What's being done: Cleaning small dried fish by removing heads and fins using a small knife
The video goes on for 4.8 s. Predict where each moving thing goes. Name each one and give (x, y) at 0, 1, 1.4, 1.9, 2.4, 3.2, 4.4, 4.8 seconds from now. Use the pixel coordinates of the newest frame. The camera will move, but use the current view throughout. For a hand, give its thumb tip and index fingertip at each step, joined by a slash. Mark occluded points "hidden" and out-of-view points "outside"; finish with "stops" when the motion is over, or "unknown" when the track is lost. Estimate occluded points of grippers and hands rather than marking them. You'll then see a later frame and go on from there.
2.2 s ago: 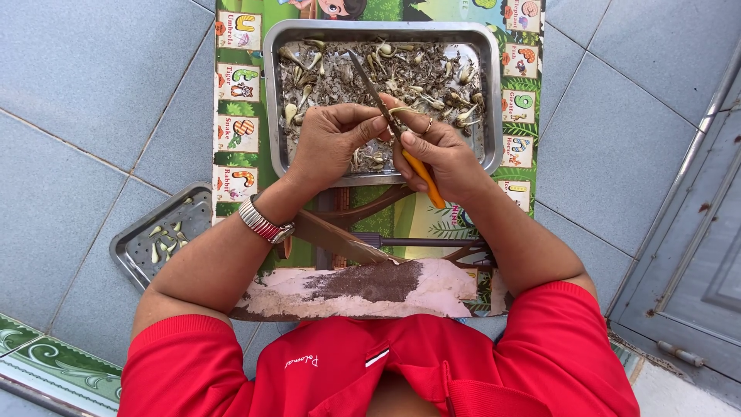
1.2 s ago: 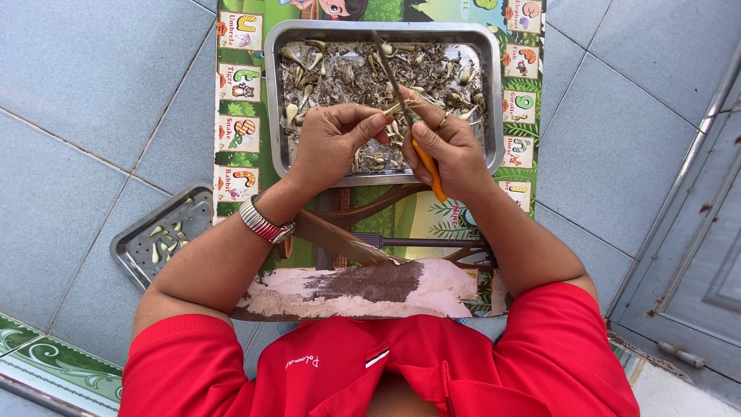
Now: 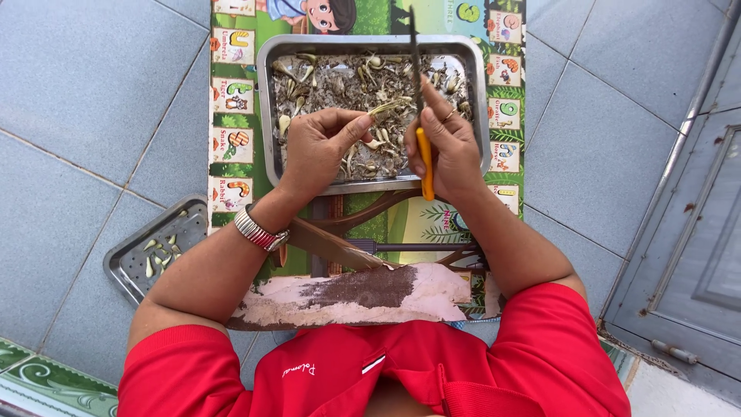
knife with orange handle: (419, 110) (403, 127) (393, 141) (406, 124) (417, 104) (399, 123) (413, 118) (429, 110)
slender pale clove with dry husk: (380, 110) (379, 123) (378, 123) (380, 118) (374, 107) (375, 93) (379, 103) (372, 90)
left hand: (370, 118)/(373, 118) (380, 137)/(368, 122) (383, 132)/(373, 122) (378, 128)/(368, 120) (368, 117)/(364, 112) (365, 97)/(369, 102) (381, 110)/(372, 103) (373, 102)/(365, 97)
right hand: (429, 111)/(419, 78) (408, 122)/(397, 93) (395, 135)/(384, 113) (412, 118)/(398, 98) (424, 101)/(416, 71) (405, 119)/(391, 89) (422, 112)/(406, 83) (440, 104)/(425, 72)

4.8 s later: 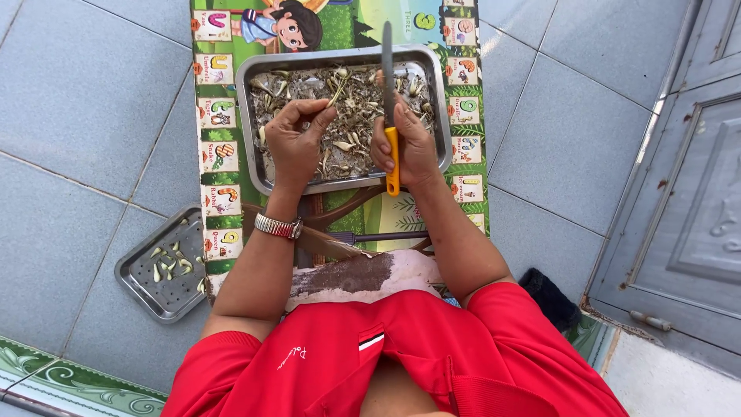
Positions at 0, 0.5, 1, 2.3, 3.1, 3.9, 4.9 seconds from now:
knife with orange handle: (389, 111) (399, 105) (378, 116) (382, 114) (369, 116) stops
slender pale clove with dry husk: (335, 98) (332, 103) (340, 108) (338, 108) (341, 103) (343, 108) (347, 110)
left hand: (337, 109)/(329, 105) (321, 104)/(323, 107) (334, 108)/(332, 116) (328, 106)/(331, 115) (338, 105)/(332, 103) (340, 109)/(339, 106) (343, 112)/(341, 110)
right hand: (397, 105)/(382, 78) (407, 99)/(389, 71) (386, 107)/(373, 86) (389, 106)/(373, 86) (379, 117)/(362, 91) (381, 112)/(366, 87) (377, 116)/(365, 94)

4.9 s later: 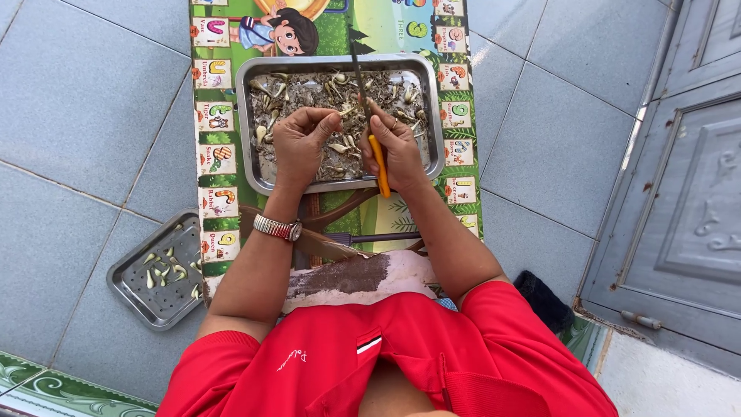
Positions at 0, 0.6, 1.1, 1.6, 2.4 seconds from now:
slender pale clove with dry husk: (345, 112) (338, 107) (345, 114) (327, 100) (348, 113)
left hand: (342, 114)/(339, 112) (332, 107)/(329, 110) (340, 112)/(337, 115) (318, 99)/(316, 101) (350, 121)/(339, 113)

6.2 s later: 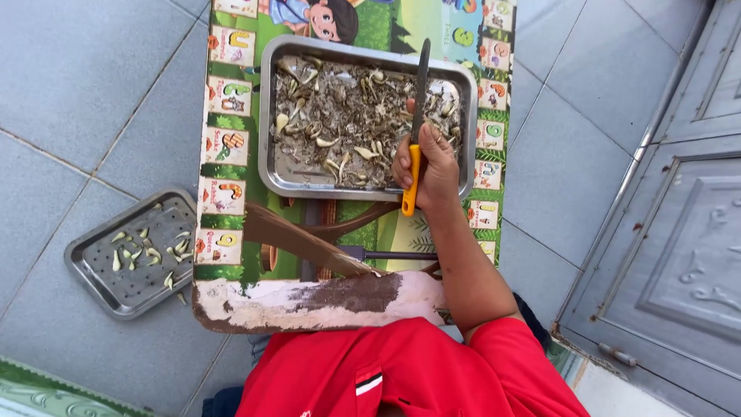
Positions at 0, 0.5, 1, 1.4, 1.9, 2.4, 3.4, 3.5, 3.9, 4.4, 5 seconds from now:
knife with orange handle: (416, 131) (416, 128) (419, 130) (407, 129) (395, 136) (420, 125) (397, 139) (399, 138) (410, 138) (422, 131) (402, 141)
small curved clove with dry husk: hidden hidden hidden hidden (386, 126) (382, 122) (382, 122) (381, 122) (379, 116) (371, 110) (383, 128)
right hand: (425, 127)/(408, 105) (423, 125)/(407, 102) (424, 127)/(412, 103) (414, 131)/(400, 107) (400, 138)/(389, 116) (426, 125)/(415, 99) (404, 139)/(396, 114) (406, 136)/(400, 111) (419, 137)/(406, 100) (431, 129)/(420, 98) (408, 136)/(399, 110)

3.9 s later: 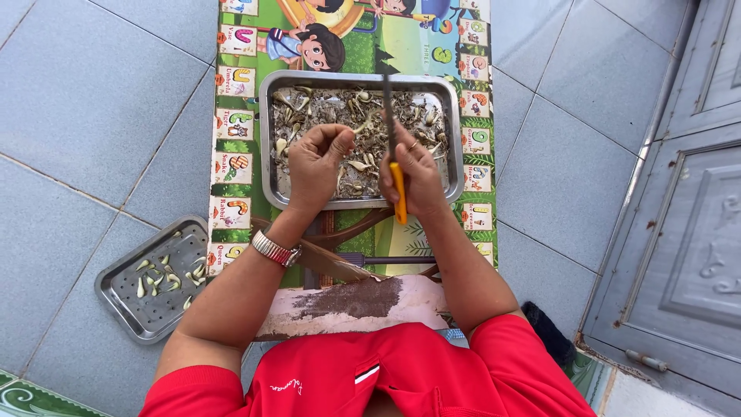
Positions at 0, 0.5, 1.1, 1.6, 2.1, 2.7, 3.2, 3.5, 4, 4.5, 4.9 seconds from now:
knife with orange handle: (393, 147) (404, 140) (385, 151) (378, 158) (386, 150) (377, 161) (373, 159) (373, 161) (377, 157) (389, 108) (386, 118)
small curved clove with dry husk: (360, 129) (352, 124) (365, 139) (358, 136) (362, 140) (352, 140) (354, 135) (358, 137) (360, 131) (364, 91) (353, 100)
left hand: (350, 129)/(352, 134) (340, 127)/(342, 134) (359, 137)/(357, 141) (354, 135)/(354, 127) (364, 146)/(360, 135) (364, 147)/(349, 119) (356, 140)/(344, 124) (358, 140)/(348, 127) (357, 133)/(358, 132) (363, 94)/(357, 98) (351, 102)/(346, 106)
right hand: (400, 145)/(386, 114) (411, 137)/(399, 111) (391, 146)/(380, 123) (386, 155)/(365, 137) (393, 146)/(378, 119) (381, 153)/(371, 131) (376, 157)/(366, 132) (376, 157)/(371, 125) (377, 148)/(369, 125) (391, 102)/(380, 80) (391, 115)/(381, 89)

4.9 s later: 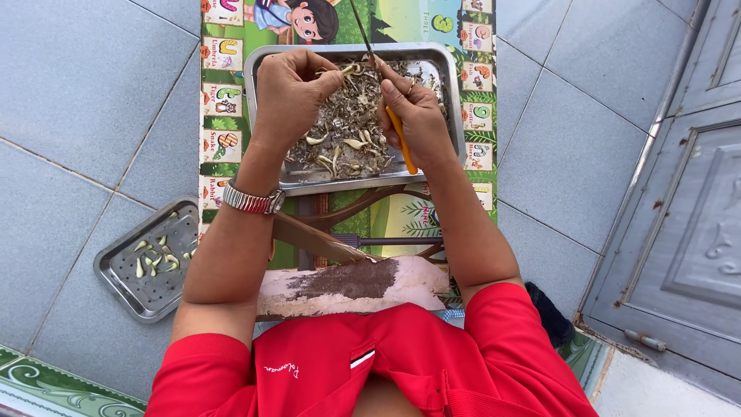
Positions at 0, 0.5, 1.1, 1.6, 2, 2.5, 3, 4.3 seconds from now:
knife with orange handle: (382, 90) (375, 98) (372, 98) (377, 94) (370, 93) (367, 114) (372, 109) (378, 113)
small curved clove with dry husk: (346, 71) (356, 77) (352, 74) (353, 76) (352, 84) (344, 84) (348, 82) (356, 76)
left hand: (344, 72)/(339, 77) (348, 84)/(349, 87) (349, 76)/(348, 82) (349, 82)/(350, 85) (350, 89)/(341, 97) (338, 86)/(330, 90) (334, 83)/(342, 89) (362, 78)/(358, 79)
right hand: (386, 87)/(377, 59) (378, 93)/(367, 67) (368, 98)/(368, 56) (374, 95)/(368, 61) (372, 103)/(361, 72) (369, 111)/(356, 82) (374, 107)/(361, 73) (373, 104)/(365, 63)

